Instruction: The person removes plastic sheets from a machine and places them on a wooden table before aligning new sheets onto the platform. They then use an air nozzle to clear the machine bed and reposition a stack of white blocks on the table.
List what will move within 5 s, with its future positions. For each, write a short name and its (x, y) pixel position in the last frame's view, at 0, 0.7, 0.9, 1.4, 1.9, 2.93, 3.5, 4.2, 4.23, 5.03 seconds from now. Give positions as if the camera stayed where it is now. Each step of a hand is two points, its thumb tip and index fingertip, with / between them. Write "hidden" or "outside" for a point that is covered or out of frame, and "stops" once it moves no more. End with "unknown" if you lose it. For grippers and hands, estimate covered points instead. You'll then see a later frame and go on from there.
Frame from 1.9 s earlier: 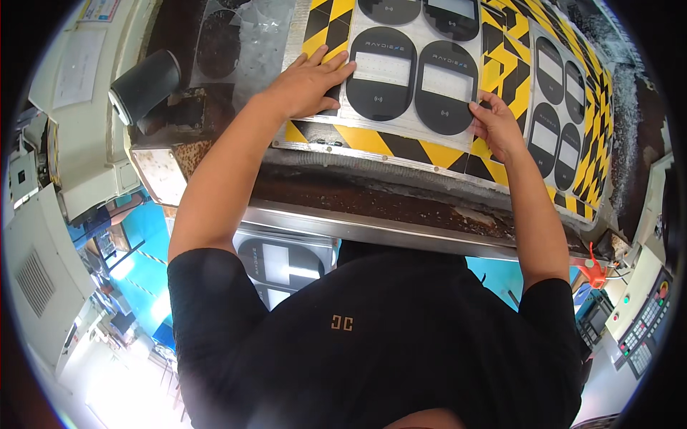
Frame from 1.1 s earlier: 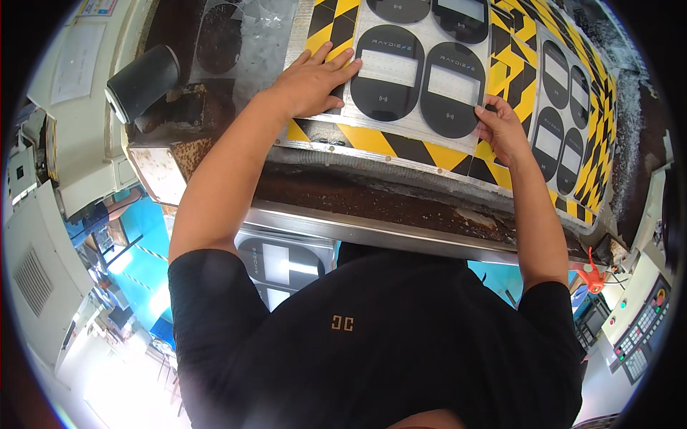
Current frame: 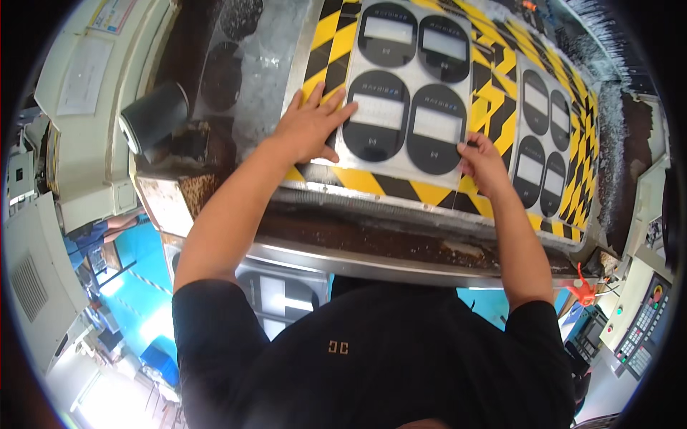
right hand: (460, 144)/(461, 138) (459, 144)/(460, 138) (459, 144)/(461, 138) (454, 144)/(472, 125) (451, 151)/(471, 119) (485, 157)/(498, 135) (553, 173)/(557, 161) (560, 167)/(559, 166) stops

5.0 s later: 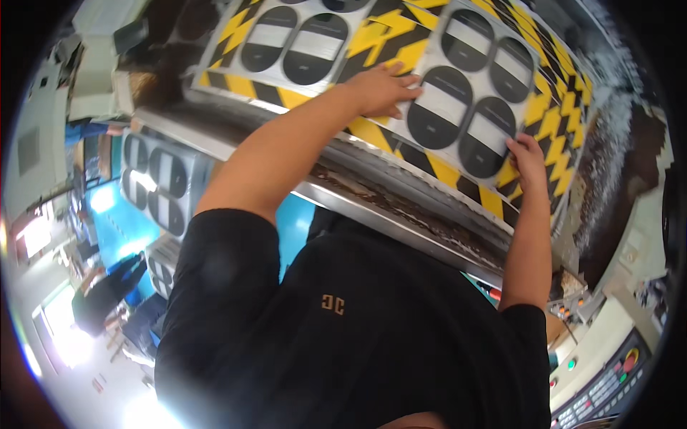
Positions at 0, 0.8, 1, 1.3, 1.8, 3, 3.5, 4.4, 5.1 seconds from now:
right hand: (509, 139)/(514, 138) (502, 138)/(509, 133) (505, 139)/(511, 132) (507, 137)/(513, 133) (508, 138)/(514, 133) (509, 138)/(514, 133) (507, 141)/(511, 135) (505, 143)/(509, 137) (574, 307)/(590, 304)

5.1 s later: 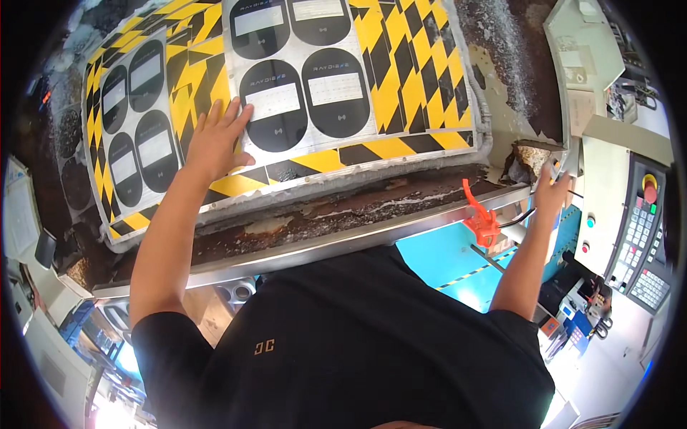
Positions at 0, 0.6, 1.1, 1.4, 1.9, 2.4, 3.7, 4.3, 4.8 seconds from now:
orange air blow gun: (482, 222) (482, 222) (474, 250) (475, 277) (396, 343) (437, 301) stops
left hand: (243, 162)/(251, 105) (246, 163)/(245, 106) (288, 162)/(274, 111) (293, 144)/(267, 108) (253, 355)/(255, 353) (344, 353)/(346, 340) (533, 284)/(531, 284) (534, 277)/(531, 277) (564, 246)/(562, 244)
right hand: (557, 172)/(570, 161) (544, 158)/(575, 163) (472, 241)/(489, 222) (454, 272)/(474, 252) (398, 351)/(410, 330) (415, 323)/(423, 307) (495, 335)/(493, 337) (543, 299)/(542, 299) (559, 272)/(558, 272)

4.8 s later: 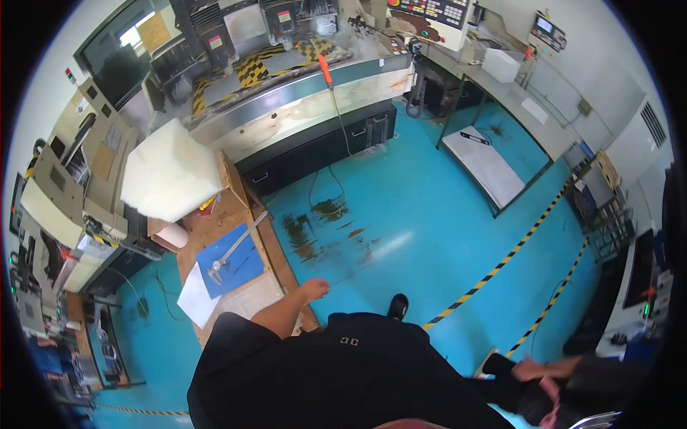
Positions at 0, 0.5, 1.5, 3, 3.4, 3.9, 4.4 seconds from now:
orange air blow gun: (324, 68) (324, 68) (324, 68) (318, 152) (305, 131) (340, 116) (349, 94)
left hand: (325, 294)/(325, 293) (336, 300)/(335, 305) (304, 269)/(305, 274) (255, 234)/(245, 244) (266, 194)/(264, 200) (298, 172)/(300, 176) (265, 181)/(267, 181)
right hand: (438, 364)/(437, 364) (452, 215)/(450, 218) (333, 87)/(343, 85) (295, 155)/(301, 153) (306, 126)/(313, 125) (344, 110)/(345, 109) (354, 86)/(355, 94)

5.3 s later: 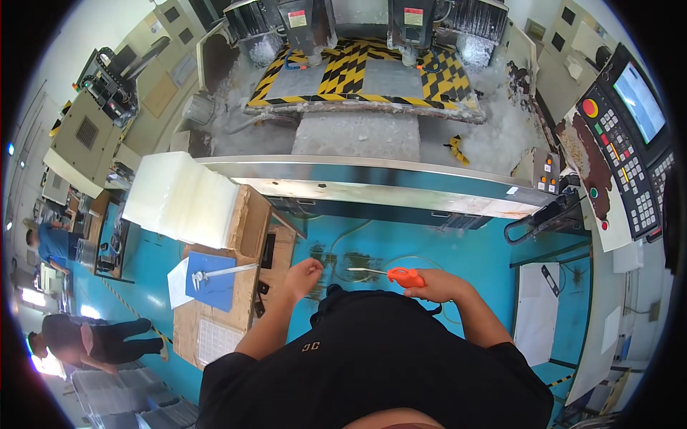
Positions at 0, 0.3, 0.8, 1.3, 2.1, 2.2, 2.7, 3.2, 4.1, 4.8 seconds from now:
orange air blow gun: (405, 278) (409, 273) (359, 269) (355, 284) (358, 261) (368, 252) (448, 273) (429, 266) (393, 253) (494, 146)
left hand: (320, 271)/(320, 269) (328, 279)/(336, 266) (360, 281)/(357, 268) (353, 303)/(346, 296) (362, 278)/(356, 254) (366, 268)/(367, 237) (307, 226)/(307, 221) (312, 230)/(314, 227) (178, 221)/(153, 203) (179, 225)/(154, 197)
right hand: (406, 294)/(407, 283) (410, 291)/(411, 281) (440, 223)/(432, 233) (486, 253)/(487, 255) (375, 272)/(381, 248) (360, 273)/(363, 242) (438, 284)/(444, 274) (420, 285)/(424, 269) (392, 263)/(385, 243) (482, 149)/(484, 157)

